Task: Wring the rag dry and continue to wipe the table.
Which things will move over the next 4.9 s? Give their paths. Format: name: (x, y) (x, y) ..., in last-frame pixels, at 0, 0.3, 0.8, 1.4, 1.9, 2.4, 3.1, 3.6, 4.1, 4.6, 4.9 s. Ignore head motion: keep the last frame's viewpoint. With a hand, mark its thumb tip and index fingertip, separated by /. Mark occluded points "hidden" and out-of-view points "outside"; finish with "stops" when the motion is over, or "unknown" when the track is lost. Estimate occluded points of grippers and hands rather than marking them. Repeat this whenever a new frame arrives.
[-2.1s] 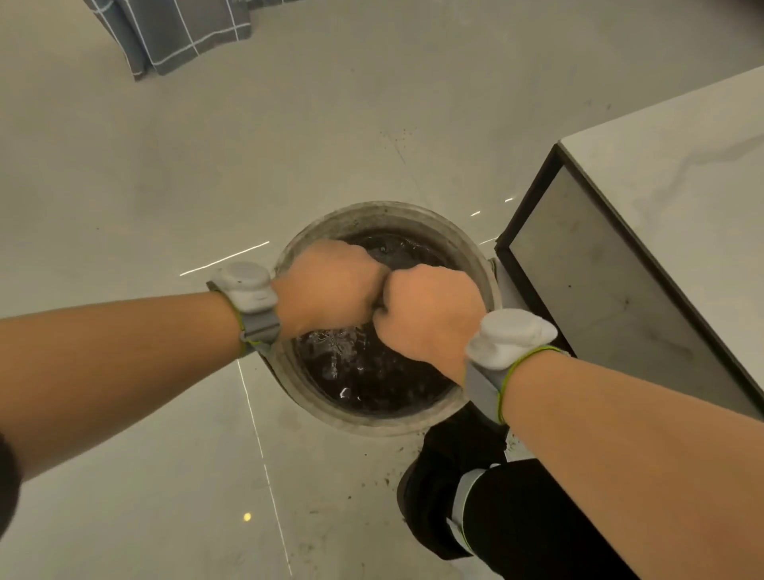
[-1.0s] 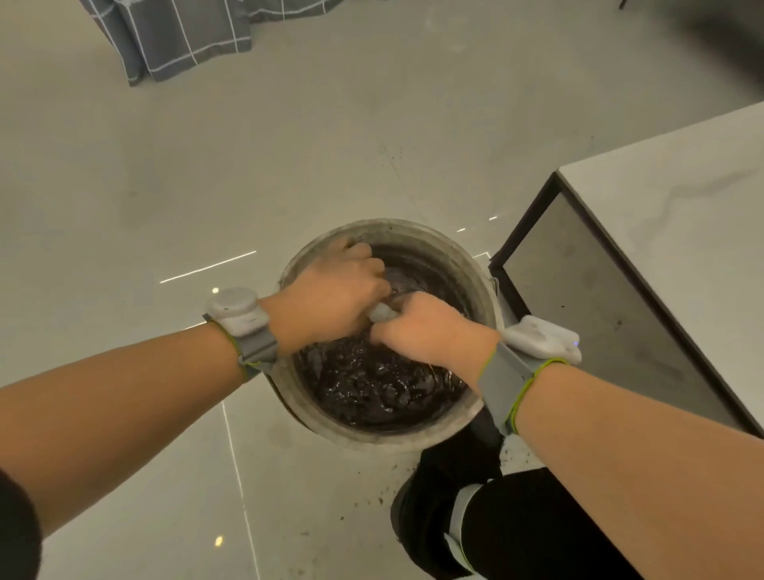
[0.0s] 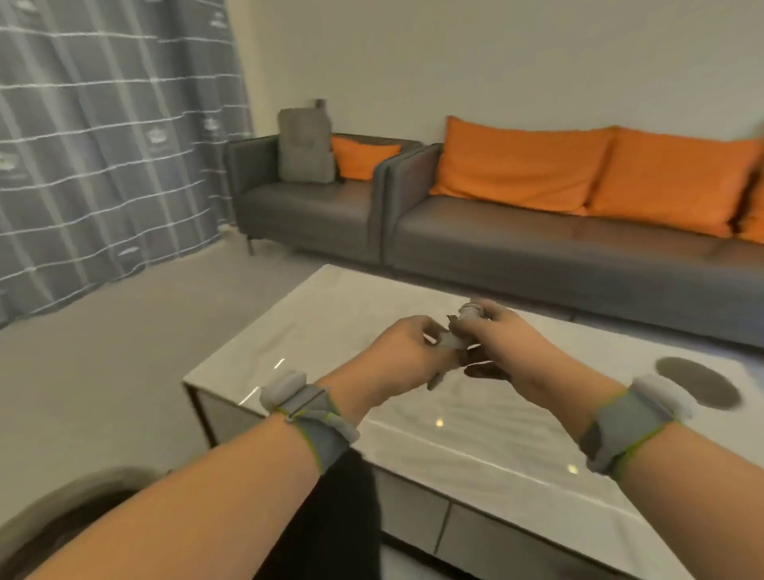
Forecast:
gray rag: (455, 338) (569, 388) (550, 367) (575, 392) (578, 397) (598, 395) (621, 430) (582, 445) (615, 335) (567, 344) (574, 382)
left hand: (471, 353)/(451, 348) (569, 374)/(561, 378) (541, 346)/(545, 342) (547, 367)/(556, 354) (551, 350)/(557, 369) (586, 378)/(605, 367) (534, 410)/(526, 401) (538, 419)/(530, 410) (538, 422)/(532, 408) (532, 416)/(523, 403) (528, 419)/(520, 408)
right hand: (450, 325)/(452, 316) (588, 377)/(579, 332) (566, 367)/(553, 368) (582, 379)/(575, 383) (611, 386)/(603, 392) (588, 377)/(580, 385) (625, 442)/(632, 445) (605, 455)/(590, 446) (633, 343)/(634, 347) (587, 354)/(572, 342) (596, 391)/(578, 377)

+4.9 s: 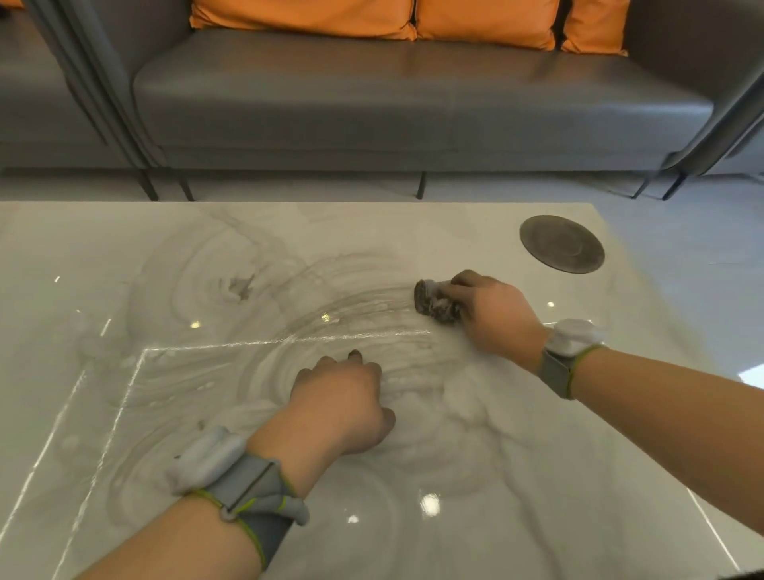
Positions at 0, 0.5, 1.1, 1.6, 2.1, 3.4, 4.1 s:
gray rag: (436, 300) (477, 274) (487, 324) (471, 434) (536, 373) (397, 495) (463, 297)
left hand: (384, 410)/(371, 381) (391, 411)/(376, 387) (391, 413)/(374, 381) (395, 420)/(374, 394) (394, 417)/(374, 383) (368, 399)/(367, 382) (319, 343)/(327, 315)
right hand: (465, 306)/(439, 291) (508, 275)/(483, 262) (499, 339)/(494, 325) (512, 443)/(478, 413) (557, 392)/(548, 373) (413, 571)/(421, 525) (468, 281)/(469, 300)

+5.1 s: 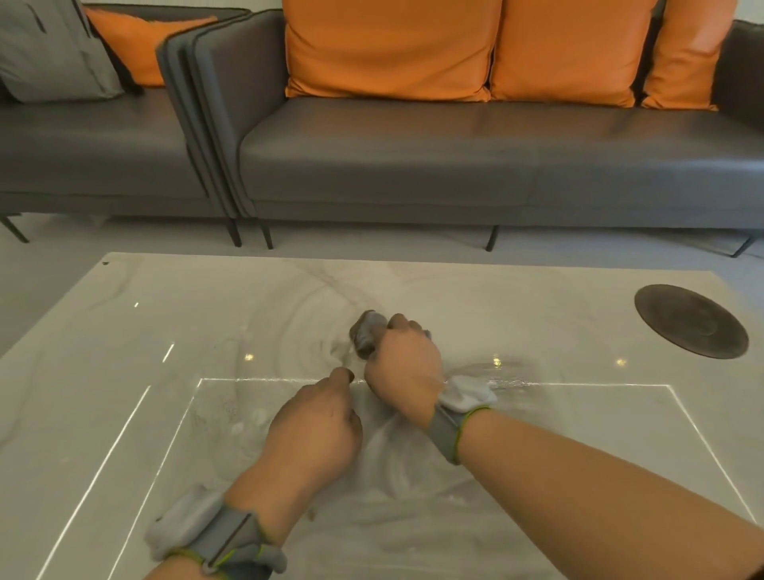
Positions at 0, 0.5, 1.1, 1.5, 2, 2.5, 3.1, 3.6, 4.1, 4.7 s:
gray rag: (369, 332) (465, 323) (514, 303) (577, 273) (402, 280) (405, 265) (301, 261) (214, 341) (345, 266) (325, 281)
left hand: (344, 405)/(348, 378) (342, 404)/(341, 375) (356, 403)/(354, 385) (359, 398)/(354, 392) (353, 394)/(354, 365) (266, 382)/(270, 357) (220, 390)/(219, 370) stops
right hand: (384, 355)/(383, 341) (473, 301)/(469, 301) (534, 321)/(531, 302) (576, 291)/(595, 291) (416, 302)/(402, 285) (413, 269)/(423, 260) (307, 269)/(311, 265) (248, 329)/(220, 328) (354, 280)/(365, 276) (349, 289)/(329, 280)

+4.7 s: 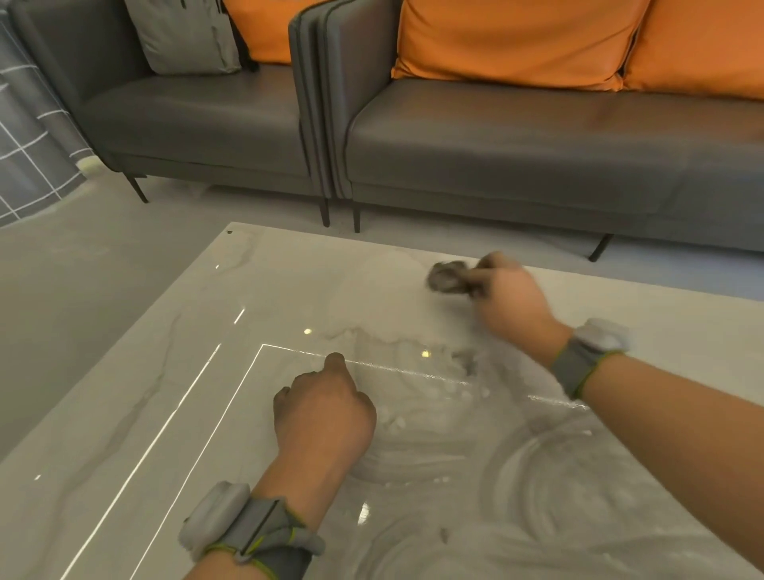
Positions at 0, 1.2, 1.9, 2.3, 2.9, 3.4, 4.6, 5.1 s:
gray rag: (450, 279) (431, 287) (278, 338) (325, 441) (406, 273) (348, 395) (433, 459) (527, 294)
left hand: (345, 385)/(342, 355) (341, 395)/(332, 393) (307, 393)/(314, 379) (271, 384)/(279, 386) (291, 395)/(293, 367) (297, 401)/(297, 386) (374, 412)/(382, 380) (406, 407)/(417, 393)
right hand: (477, 292)/(453, 278) (450, 300)/(441, 284) (309, 339)/(278, 336) (351, 436)/(306, 435) (416, 286)/(413, 267) (383, 410)/(351, 392) (485, 450)/(441, 446) (551, 298)/(532, 282)

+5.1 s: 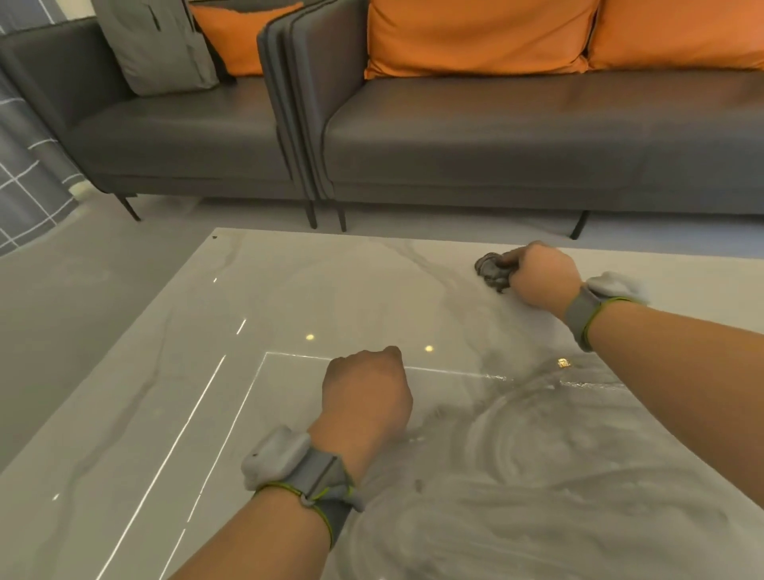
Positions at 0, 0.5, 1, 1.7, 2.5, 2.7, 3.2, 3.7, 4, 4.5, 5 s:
gray rag: (494, 270) (458, 382) (541, 289) (526, 387) (582, 274) (559, 287) (618, 374) (628, 481) (686, 415) (663, 383) (565, 310)
left hand: (376, 375)/(388, 364) (400, 388)/(404, 382) (433, 387)/(440, 362) (448, 394)/(449, 378) (480, 385)/(492, 358) (478, 387)/(491, 360) (489, 388)/(498, 360) (488, 393)/(493, 369) (490, 390)/(493, 364) (488, 387)/(495, 365) (482, 385)/(488, 363)
right hand: (515, 271)/(498, 259) (497, 388)/(465, 380) (570, 294)/(545, 280) (561, 408)/(520, 387) (611, 282)/(580, 265) (588, 298)/(558, 280) (639, 395)/(619, 377) (679, 489)/(631, 461) (713, 388)/(666, 388) (696, 404)/(672, 375) (580, 331)/(574, 311)

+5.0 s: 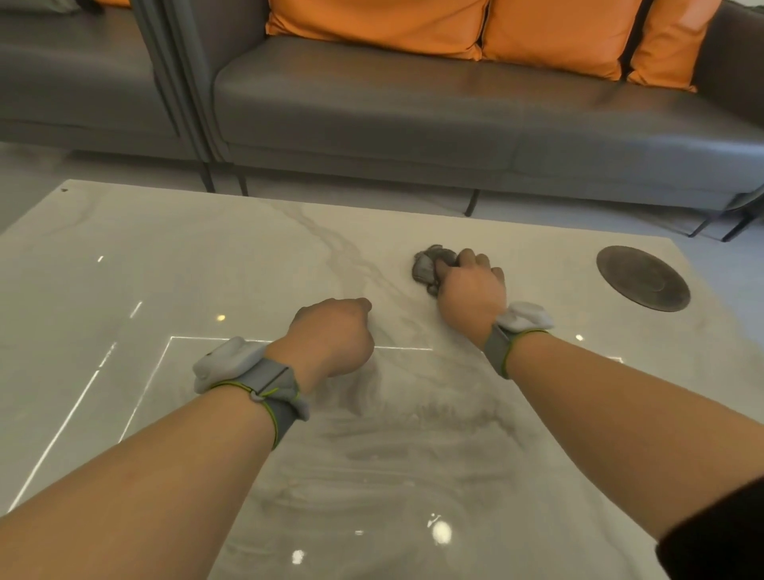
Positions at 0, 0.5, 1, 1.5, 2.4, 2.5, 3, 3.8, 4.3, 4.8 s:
gray rag: (433, 267) (420, 341) (490, 400) (475, 535) (438, 531) (409, 534) (232, 544) (44, 536) (61, 440) (159, 306)
left hand: (349, 331)/(360, 313) (366, 352)/(370, 338) (401, 378)/(414, 348) (397, 430)/(416, 383) (39, 547)/(46, 511) (17, 545)/(32, 510) outside/(5, 511) outside outside outside
right hand: (444, 284)/(442, 267) (453, 356)/(428, 339) (521, 438)/(497, 405) outside/(493, 535) outside/(458, 560) outside/(430, 567) outside outside (110, 470)/(101, 451) (184, 329)/(179, 313)

